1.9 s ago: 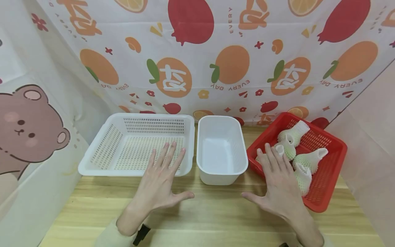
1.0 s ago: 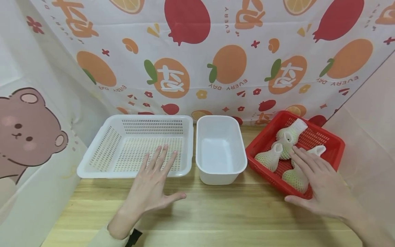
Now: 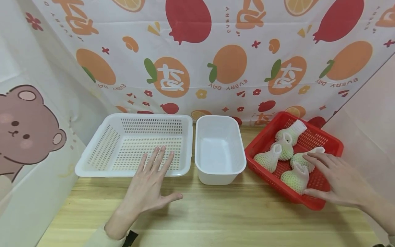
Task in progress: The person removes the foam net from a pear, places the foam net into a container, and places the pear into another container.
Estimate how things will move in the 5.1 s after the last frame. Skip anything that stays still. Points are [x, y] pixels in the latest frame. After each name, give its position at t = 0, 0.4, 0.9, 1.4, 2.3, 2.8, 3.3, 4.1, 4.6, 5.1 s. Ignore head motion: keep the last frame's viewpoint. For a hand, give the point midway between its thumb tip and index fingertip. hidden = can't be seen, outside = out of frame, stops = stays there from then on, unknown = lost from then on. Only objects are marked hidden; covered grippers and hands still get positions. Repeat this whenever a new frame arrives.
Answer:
green pear: [294, 180] [294, 180] [294, 180] [294, 180] [294, 181] [293, 182] [293, 181] [302, 172] [302, 170] [290, 175]
white foam net: [296, 178] [296, 178] [296, 178] [296, 178] [291, 178] [289, 180] [290, 179] [299, 170] [301, 169] [289, 175]
right hand: [295, 177] [295, 177] [292, 176] [287, 178] [280, 179] [278, 181] [280, 181] [291, 172] [289, 170] [277, 174]

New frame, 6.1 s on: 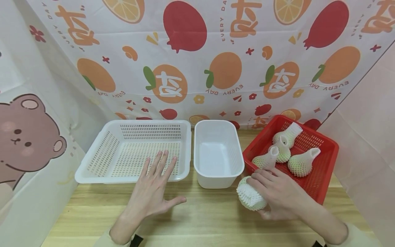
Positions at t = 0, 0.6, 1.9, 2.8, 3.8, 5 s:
green pear: [252, 193] [239, 206] [224, 220] [224, 214] [222, 199] [218, 195]
white foam net: [251, 195] [238, 207] [221, 220] [224, 214] [225, 198] [222, 193]
right hand: [243, 196] [230, 210] [214, 223] [214, 216] [216, 202] [212, 196]

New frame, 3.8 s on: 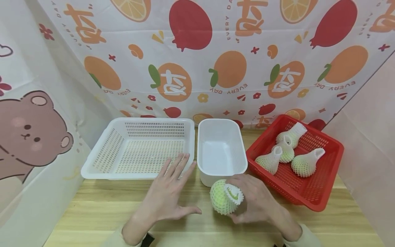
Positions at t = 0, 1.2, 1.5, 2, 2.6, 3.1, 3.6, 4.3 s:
green pear: [225, 197] [221, 193] [219, 195] [217, 196] [215, 196] [215, 194] stops
white foam net: [227, 196] [225, 192] [223, 194] [222, 196] stops
left hand: [188, 187] [207, 195] [206, 196] [204, 198] stops
right hand: [218, 200] [215, 194] [214, 196] [211, 199] [216, 196] [217, 193] [208, 191] [203, 194]

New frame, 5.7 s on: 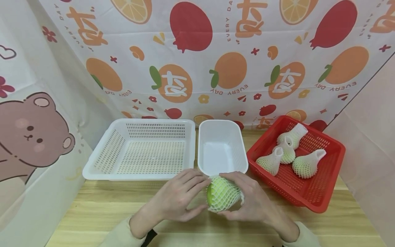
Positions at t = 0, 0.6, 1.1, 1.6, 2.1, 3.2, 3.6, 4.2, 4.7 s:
green pear: [222, 194] [221, 197] [219, 198] [216, 199] [211, 197] [180, 186] [165, 173] [146, 158] [136, 155]
white foam net: [225, 194] [224, 196] [222, 198] [224, 197] [226, 195] [240, 195] stops
left hand: [200, 194] [202, 195] [205, 200] [201, 198] [196, 197] [160, 185] [145, 173] [128, 159] [121, 157]
right hand: [209, 195] [207, 197] [206, 198] [209, 199] [213, 195] [227, 196] stops

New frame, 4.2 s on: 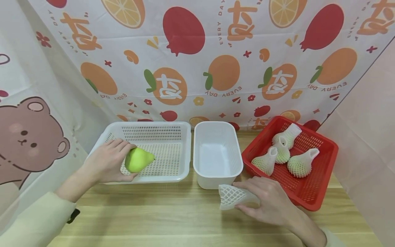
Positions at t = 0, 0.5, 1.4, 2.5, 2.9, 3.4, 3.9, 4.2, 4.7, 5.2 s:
green pear: [139, 160] [130, 157] [124, 160] [121, 164] stops
white foam net: [236, 197] [235, 198] [235, 197] [232, 189] [229, 176] [222, 160] [214, 155] [207, 155] [214, 169] [214, 169]
left hand: [123, 162] [116, 160] [112, 161] [116, 158] [127, 160] [142, 170] [149, 179] [151, 183] [152, 185] [155, 186]
right hand: [224, 198] [222, 199] [222, 198] [224, 188] [222, 178] [213, 161] [204, 155] [198, 158] [205, 158] [219, 158]

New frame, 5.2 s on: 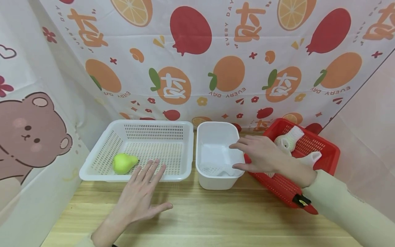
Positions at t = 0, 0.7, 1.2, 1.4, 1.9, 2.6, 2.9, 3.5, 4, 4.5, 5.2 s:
pear wrapped in foam net: [272, 160] [272, 160] [272, 160] [272, 160] [272, 160] [272, 160] [265, 159] [263, 159] [259, 157] [260, 160] [269, 157]
right hand: [222, 159] [259, 158] [276, 161] [272, 163] [271, 162] [266, 163] [260, 163] [256, 167] [253, 166] [253, 167] [258, 165]

